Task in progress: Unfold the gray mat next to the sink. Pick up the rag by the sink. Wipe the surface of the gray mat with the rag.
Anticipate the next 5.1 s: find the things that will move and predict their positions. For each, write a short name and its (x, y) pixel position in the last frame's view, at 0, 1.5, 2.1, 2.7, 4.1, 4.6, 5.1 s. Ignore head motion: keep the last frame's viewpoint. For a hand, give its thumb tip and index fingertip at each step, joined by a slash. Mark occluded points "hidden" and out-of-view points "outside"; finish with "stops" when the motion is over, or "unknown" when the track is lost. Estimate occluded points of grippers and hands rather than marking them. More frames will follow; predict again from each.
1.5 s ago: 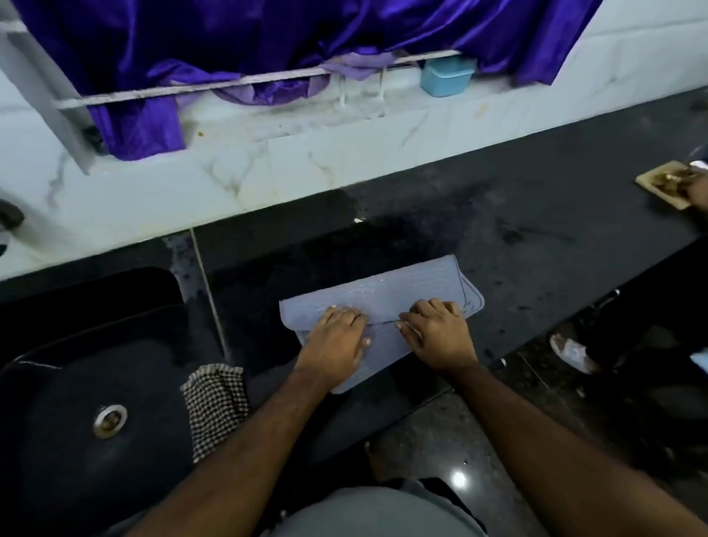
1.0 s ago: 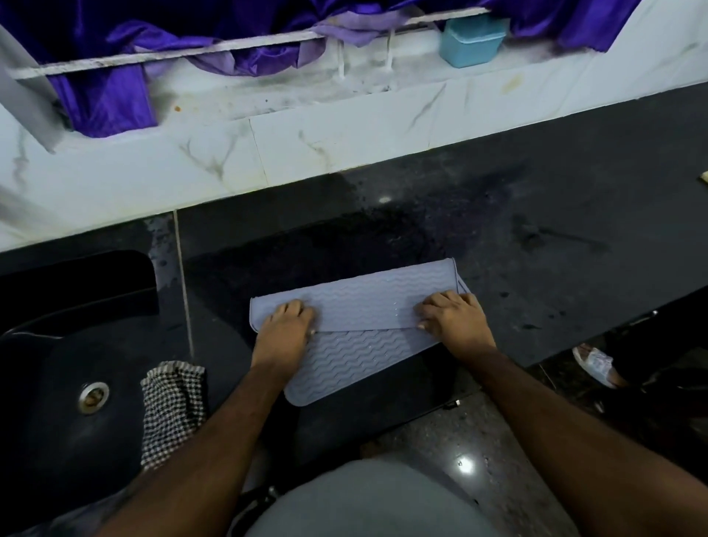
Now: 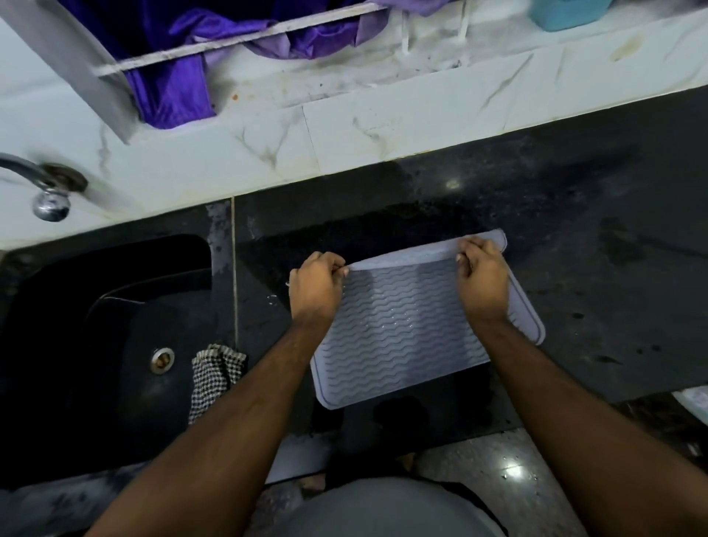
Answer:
gray ribbed silicone mat: (407, 318) (402, 303) stops
black-and-white checkered rag: (215, 376) (227, 384) (219, 371) (209, 379) (295, 301) (344, 267) (304, 270)
left hand: (342, 268)/(343, 263) (210, 357)/(195, 368) (190, 331)/(217, 331) (213, 355)/(213, 336) (283, 306)/(295, 303) (307, 298)/(296, 277) (292, 293)/(295, 298)
right hand: (464, 255)/(462, 244) (232, 348)/(228, 321) (237, 357)/(240, 341) (204, 367)/(222, 348) (267, 301)/(300, 294) (343, 264)/(340, 237) (306, 270)/(291, 270)

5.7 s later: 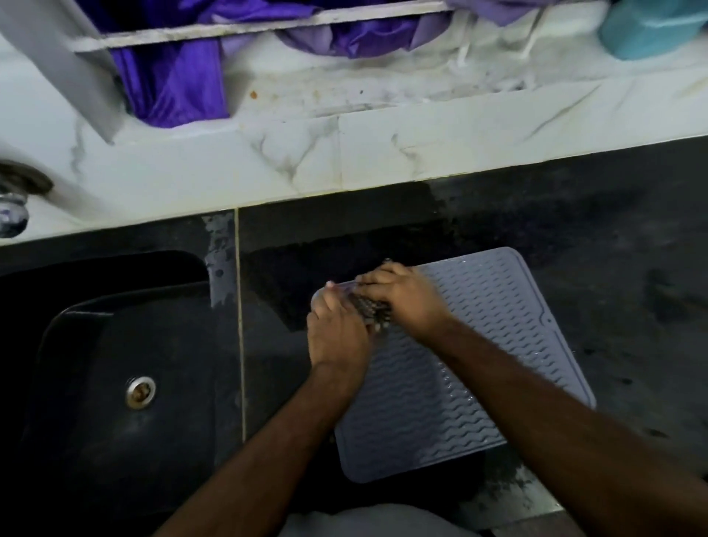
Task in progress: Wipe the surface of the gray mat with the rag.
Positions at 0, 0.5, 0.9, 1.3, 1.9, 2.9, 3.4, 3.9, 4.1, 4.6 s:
gray ribbed silicone mat: (445, 360) (445, 360) (445, 360) (445, 360) (435, 370) (389, 381) (390, 390) stops
black-and-white checkered rag: (373, 303) (374, 306) (361, 311) (346, 315) (346, 317) (307, 329) (266, 330) (355, 314) (411, 303) (299, 329)
left hand: (365, 318)/(329, 290) (389, 354)/(343, 310) (359, 362)/(327, 309) (318, 352)/(292, 318) (308, 335)/(307, 348) (272, 362)/(266, 375) (283, 361)/(271, 339) (329, 358)/(284, 316) (340, 355)/(283, 317) (343, 373)/(281, 329)
right hand: (376, 313)/(358, 290) (379, 321)/(360, 298) (358, 322)/(345, 297) (354, 324)/(335, 298) (357, 329)/(337, 301) (341, 334)/(298, 314) (286, 325)/(260, 301) (365, 308)/(340, 293) (425, 305)/(400, 287) (316, 323)/(297, 293)

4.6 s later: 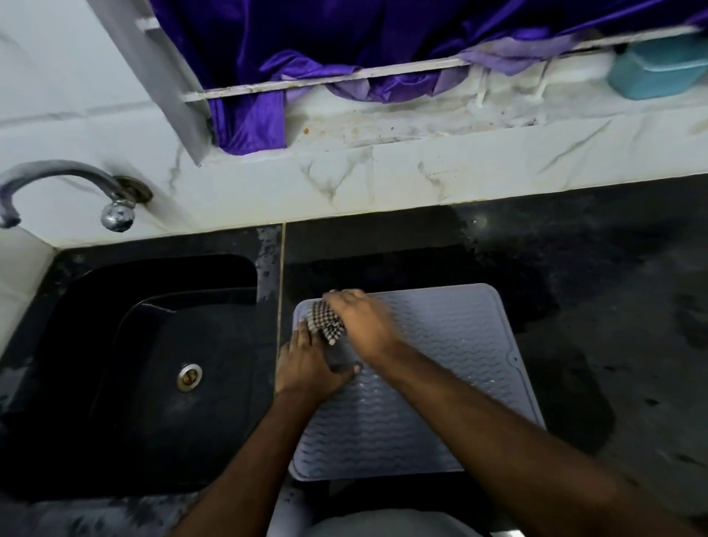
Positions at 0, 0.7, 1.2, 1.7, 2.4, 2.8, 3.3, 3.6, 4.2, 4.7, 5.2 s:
black-and-white checkered rag: (327, 319) (403, 325) (447, 311) (293, 336) (432, 304) (462, 301) (463, 302) (438, 306) (511, 321) (463, 314) (428, 318)
left hand: (363, 361)/(313, 322) (360, 368)/(304, 314) (360, 367)/(304, 321) (344, 372)/(322, 336) (357, 371)/(322, 312) (360, 370)/(323, 311) (361, 370)/(331, 310) (367, 364)/(336, 312) (451, 383)/(436, 315) (453, 381)/(434, 313) (442, 381)/(425, 319)
right hand: (342, 315)/(329, 288) (404, 335)/(396, 319) (459, 304)/(455, 301) (301, 333)/(287, 315) (446, 311)/(435, 290) (472, 314)/(475, 305) (477, 309)/(462, 284) (450, 316)/(436, 289) (497, 316)/(520, 310) (468, 323)/(479, 303) (438, 331)/(438, 308)

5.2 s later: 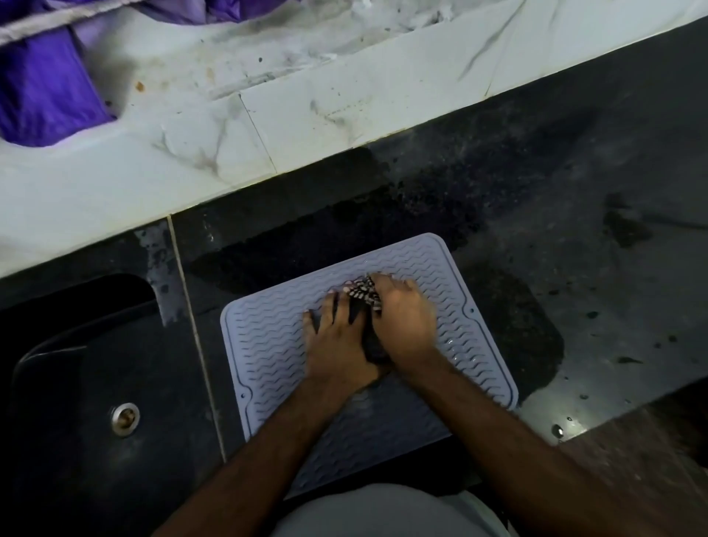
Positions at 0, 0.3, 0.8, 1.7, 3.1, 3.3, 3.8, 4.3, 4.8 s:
black-and-white checkered rag: (366, 292) (368, 292) (349, 301) (312, 315) (324, 305) (239, 342) (348, 293) (433, 275) (249, 358)
left hand: (395, 357)/(364, 293) (347, 368)/(288, 315) (342, 375)/(285, 318) (282, 386)/(224, 339) (286, 380)/(222, 333) (284, 380)/(228, 335) (298, 362)/(244, 321) (311, 358)/(232, 337) (245, 385)/(229, 348)
right hand: (380, 304)/(375, 278) (380, 301)/(379, 278) (353, 312)/(352, 279) (323, 318)/(308, 299) (328, 309)/(303, 302) (256, 342)/(220, 328) (363, 303)/(332, 303) (444, 281)/(424, 263) (265, 354)/(227, 333)

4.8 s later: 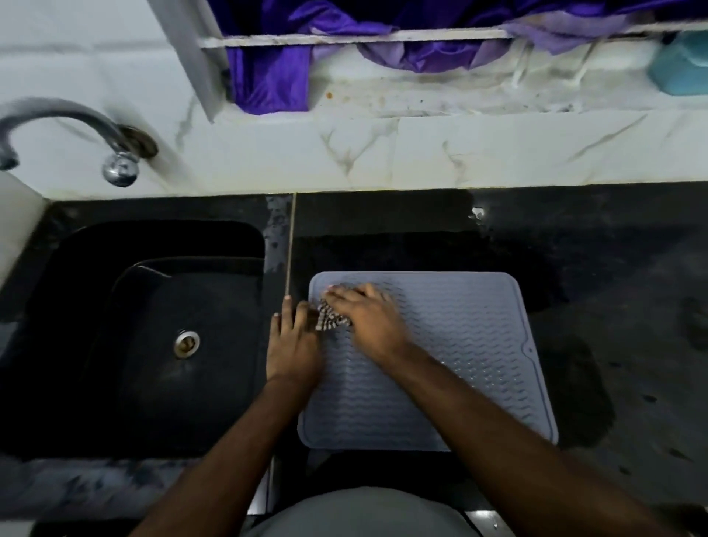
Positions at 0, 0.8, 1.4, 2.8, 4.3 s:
black-and-white checkered rag: (333, 316) (436, 316) (490, 316) (355, 332) (427, 322)
left hand: (316, 340)/(311, 307) (315, 339)/(308, 305) (340, 333)/(352, 297) (318, 335)/(321, 307) (320, 336)/(321, 307)
right hand: (347, 317)/(323, 289) (448, 337)/(421, 321) (493, 330)/(476, 325) (366, 347)/(349, 341) (435, 333)/(427, 305)

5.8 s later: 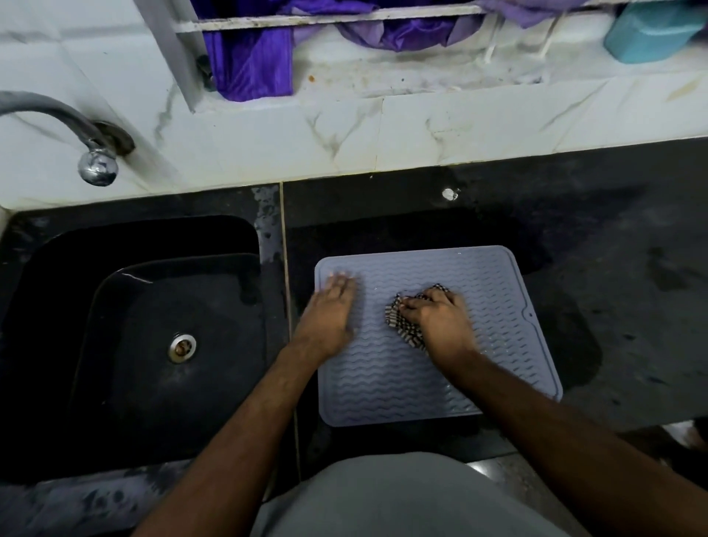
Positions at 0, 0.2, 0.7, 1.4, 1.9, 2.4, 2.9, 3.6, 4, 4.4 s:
black-and-white checkered rag: (409, 317) (412, 318) (488, 313) (438, 317) (374, 299) (338, 315) (327, 314) (413, 311) (413, 307) (406, 312)
left hand: (355, 324)/(352, 273) (412, 351)/(381, 277) (420, 339)/(392, 284) (415, 334)/(390, 277) (350, 351)/(325, 296) (343, 351)/(320, 298) (343, 352)/(316, 299) (344, 355)/(316, 294) (392, 343)/(369, 286) (391, 352)/(371, 288)
right hand: (416, 324)/(399, 303) (414, 331)/(402, 308) (495, 315)/(482, 301) (460, 336)/(443, 304) (362, 302)/(372, 278) (328, 324)/(346, 299) (343, 323)/(341, 300) (442, 318)/(436, 293) (430, 324)/(425, 272) (410, 328)/(404, 290)

